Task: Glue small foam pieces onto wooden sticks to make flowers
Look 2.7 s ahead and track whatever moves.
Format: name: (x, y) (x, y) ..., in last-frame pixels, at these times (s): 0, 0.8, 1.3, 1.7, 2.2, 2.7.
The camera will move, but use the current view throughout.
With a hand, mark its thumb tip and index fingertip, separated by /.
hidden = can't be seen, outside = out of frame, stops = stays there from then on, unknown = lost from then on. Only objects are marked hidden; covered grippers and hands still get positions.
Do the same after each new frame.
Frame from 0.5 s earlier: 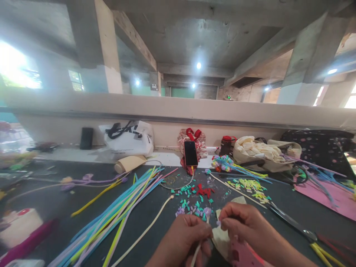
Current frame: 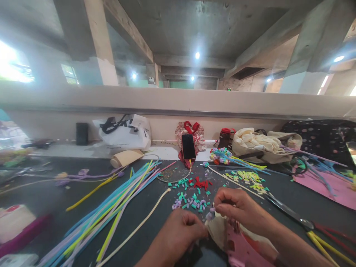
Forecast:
wooden stick with purple foam flower: (207, 222) (208, 231) (208, 230) (208, 230) (208, 227) (198, 209)
small purple foam piece: (212, 209) (211, 225) hidden hidden hidden hidden
left hand: (207, 230)/(206, 242) (205, 241)/(205, 251) (205, 240)/(206, 251) (203, 240)/(204, 251) (204, 237)/(203, 250) (203, 215)/(202, 226)
right hand: (217, 208)/(220, 215) (215, 222)/(218, 227) (217, 222)/(220, 228) (217, 222)/(220, 227) (221, 217)/(221, 224) (220, 221)/(209, 203)

